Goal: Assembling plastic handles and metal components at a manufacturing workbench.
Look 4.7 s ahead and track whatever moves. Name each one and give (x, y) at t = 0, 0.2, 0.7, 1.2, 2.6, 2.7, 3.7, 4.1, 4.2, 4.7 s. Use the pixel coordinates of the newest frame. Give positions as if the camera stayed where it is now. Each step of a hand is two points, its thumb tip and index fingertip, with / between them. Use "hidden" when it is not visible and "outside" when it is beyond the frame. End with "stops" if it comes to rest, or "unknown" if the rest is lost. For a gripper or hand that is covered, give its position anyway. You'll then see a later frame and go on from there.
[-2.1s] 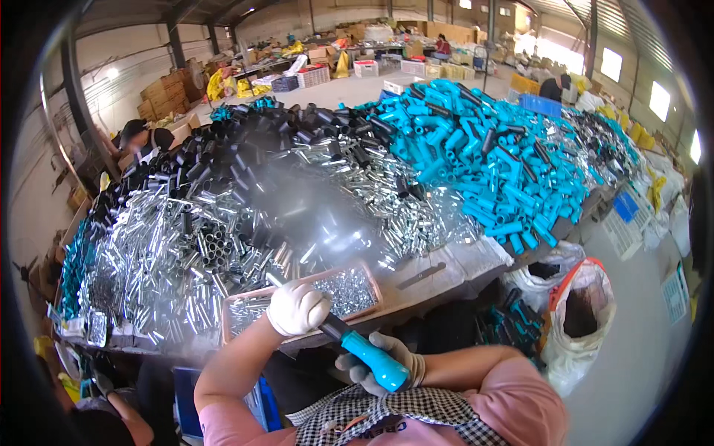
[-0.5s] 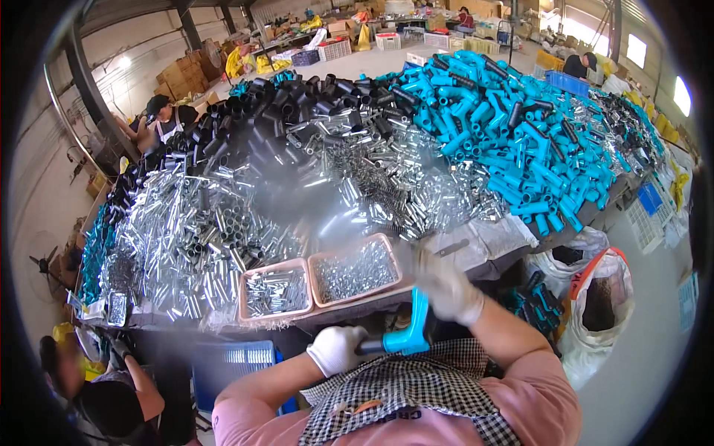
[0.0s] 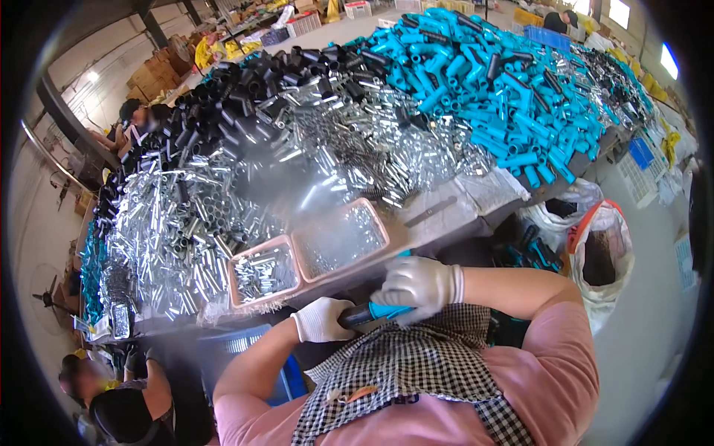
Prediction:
teal spray gun handle with black nozzle: (382, 309) (380, 299) (342, 296) hidden hidden hidden hidden hidden hidden hidden
metal tube with black sleeve: hidden hidden hidden (375, 292) (381, 301) (383, 298) (385, 300) (391, 303) stops
left hand: (351, 333)/(352, 315) (326, 297)/(333, 278) (324, 241)/(343, 241) (373, 298)/(378, 304) (384, 312)/(378, 301) (384, 313)/(379, 302) (388, 316)/(382, 307) (396, 315)/(388, 304) stops
right hand: (406, 323)/(376, 297) (376, 298)/(363, 298) (412, 257)/(394, 238) (476, 179)/(475, 174) (386, 310)/(377, 293) (387, 308)/(385, 292) (388, 314)/(377, 296) (385, 315)/(389, 300) (397, 309)/(401, 295) (396, 309)/(393, 290)

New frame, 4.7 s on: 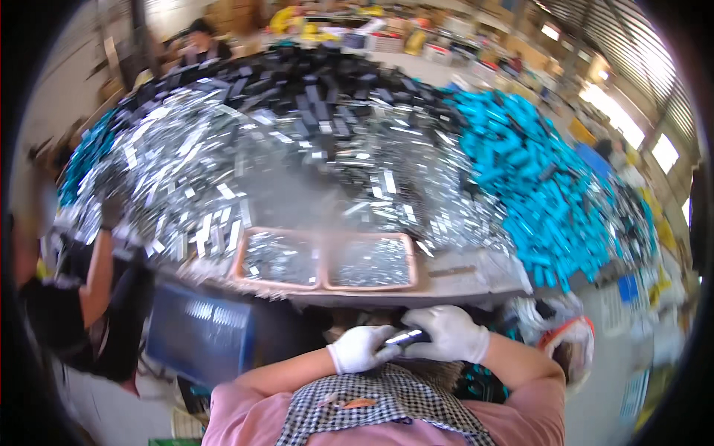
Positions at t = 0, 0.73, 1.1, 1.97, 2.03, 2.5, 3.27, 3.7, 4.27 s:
teal spray gun handle with black nozzle: hidden hidden hidden (407, 330) (408, 334) (396, 346) hidden hidden (380, 344)
left hand: (399, 351)/(395, 339) (400, 353)/(392, 339) (397, 358)/(391, 344) (364, 320)/(374, 321) (383, 325)/(393, 331) (389, 326)/(398, 331) (374, 321)/(385, 329) (360, 339)/(357, 339) (358, 316)/(366, 319)
right hand: (408, 345)/(411, 328) (417, 348)/(420, 329) (414, 345)/(420, 340) (408, 337)/(401, 336) (404, 336)/(401, 340) (389, 338)/(389, 340) (368, 330)/(368, 325) (357, 326)/(352, 321) (397, 354)/(385, 336)

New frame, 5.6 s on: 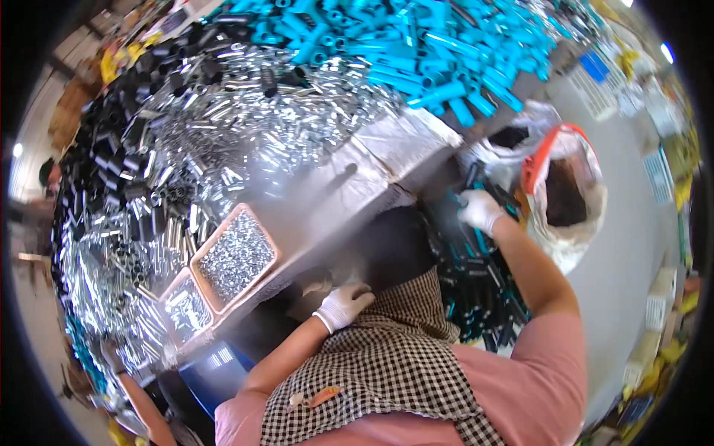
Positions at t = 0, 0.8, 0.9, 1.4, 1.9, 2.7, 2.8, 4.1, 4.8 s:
metal valve tube with black sleeve: hidden hidden hidden hidden hidden hidden hidden (245, 294) (232, 240)
left hand: (370, 297)/(367, 290) (229, 254)/(221, 237) (218, 279)/(205, 266) (227, 294)/(214, 285) (282, 257)/(262, 230) (369, 165)/(377, 143) (366, 165)/(374, 144) (181, 243)/(168, 246) (150, 235)/(152, 239)
right hand: (460, 214)/(456, 201) (466, 59)/(458, 56) outside outside (291, 2)/outside (344, 16)/(360, 3) (335, 28)/(350, 13) (254, 310)/(240, 297) (222, 225)/(221, 236)

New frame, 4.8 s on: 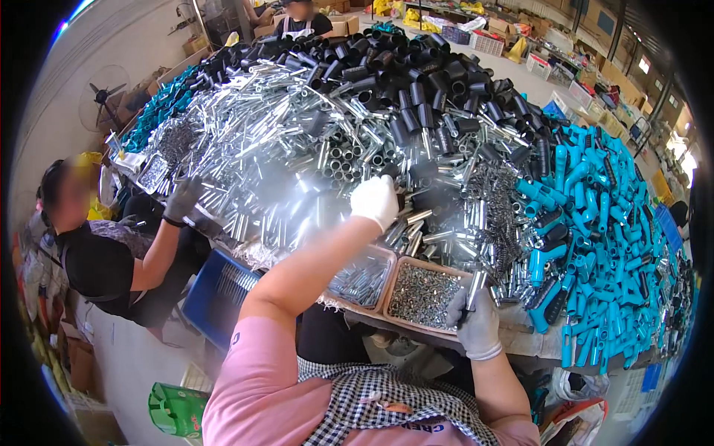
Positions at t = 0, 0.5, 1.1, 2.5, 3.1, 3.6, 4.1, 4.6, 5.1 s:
metal valve tube with black sleeve: (471, 298) (448, 336) (456, 368) (504, 327) (474, 279) (486, 288) (474, 295) (448, 293) (459, 283)
left hand: (391, 189)/(383, 190) (398, 189)/(396, 185) (452, 368)/(460, 357) (444, 250)/(448, 241) (437, 291)/(447, 288) (440, 302)/(430, 285) (434, 305)/(421, 286) (412, 289)/(416, 264) (423, 283)/(425, 274)
right hand: (482, 285)/(462, 283) (445, 328)/(439, 317) (439, 372)/(447, 358) (499, 345)/(496, 343) (471, 279)/(468, 274) (464, 297)/(475, 283) (450, 297)/(455, 294) (434, 297)/(442, 285) (436, 302)/(448, 279)

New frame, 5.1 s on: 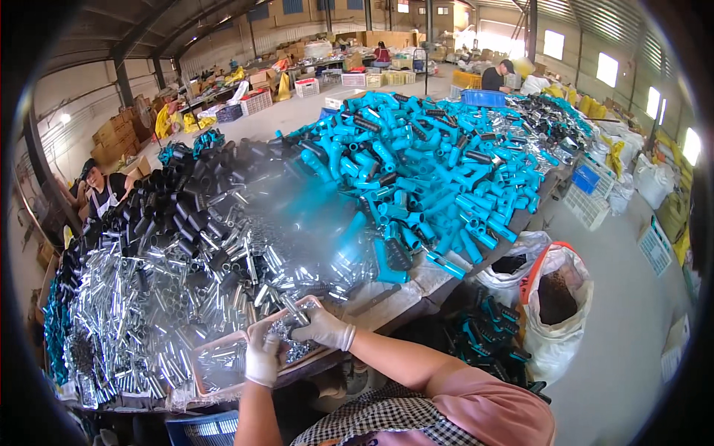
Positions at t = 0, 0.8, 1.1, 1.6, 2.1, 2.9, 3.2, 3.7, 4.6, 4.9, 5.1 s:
metal valve tube with black sleeve: (297, 312) (306, 300) (313, 294) (313, 293) (312, 293) (318, 295) (350, 379) (362, 395) (342, 391) (334, 381) (331, 391)
left hand: (272, 334)/(272, 327) (280, 335)/(274, 330) (276, 326)/(297, 325) (294, 331)/(279, 320) (284, 334)/(293, 330) (268, 362)/(269, 357) (318, 395)/(312, 376) (360, 403)/(354, 391) (351, 403)/(340, 394) (337, 396)/(329, 390) (333, 402)/(309, 381)
right hand: (292, 338)/(290, 316) (296, 319)/(293, 311) (304, 315)/(300, 308) (302, 313)/(300, 307) (302, 310)/(300, 306) (315, 286)/(309, 298) (365, 386)/(356, 374) (373, 398)/(366, 389) (347, 401)/(319, 373) (335, 393)/(325, 386) (340, 393)/(337, 390)

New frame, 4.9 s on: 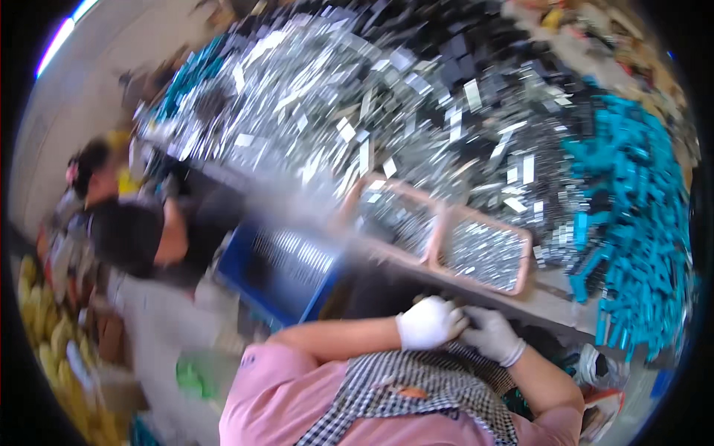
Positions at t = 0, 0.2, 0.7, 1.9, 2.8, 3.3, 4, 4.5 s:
metal valve tube with black sleeve: (466, 322) (458, 330) (452, 317) (447, 327) (484, 335) (479, 326) (487, 323) (514, 314)
thin metal rod: hidden hidden hidden (298, 225) (469, 311) (459, 301) hidden hidden
left hand: (451, 335)/(453, 324) (453, 343)/(459, 309) (294, 255)/(289, 252) (310, 232)/(309, 232) (468, 299)/(471, 303) (456, 294)/(461, 300) (467, 296)/(474, 303) (499, 266)/(506, 250)
right hand: (458, 335)/(455, 318) (458, 336)/(456, 329) (458, 329)/(454, 318) (442, 339)/(450, 321) (488, 356)/(501, 351) (486, 349)/(498, 346) (482, 340)/(502, 323) (504, 327)/(513, 317)

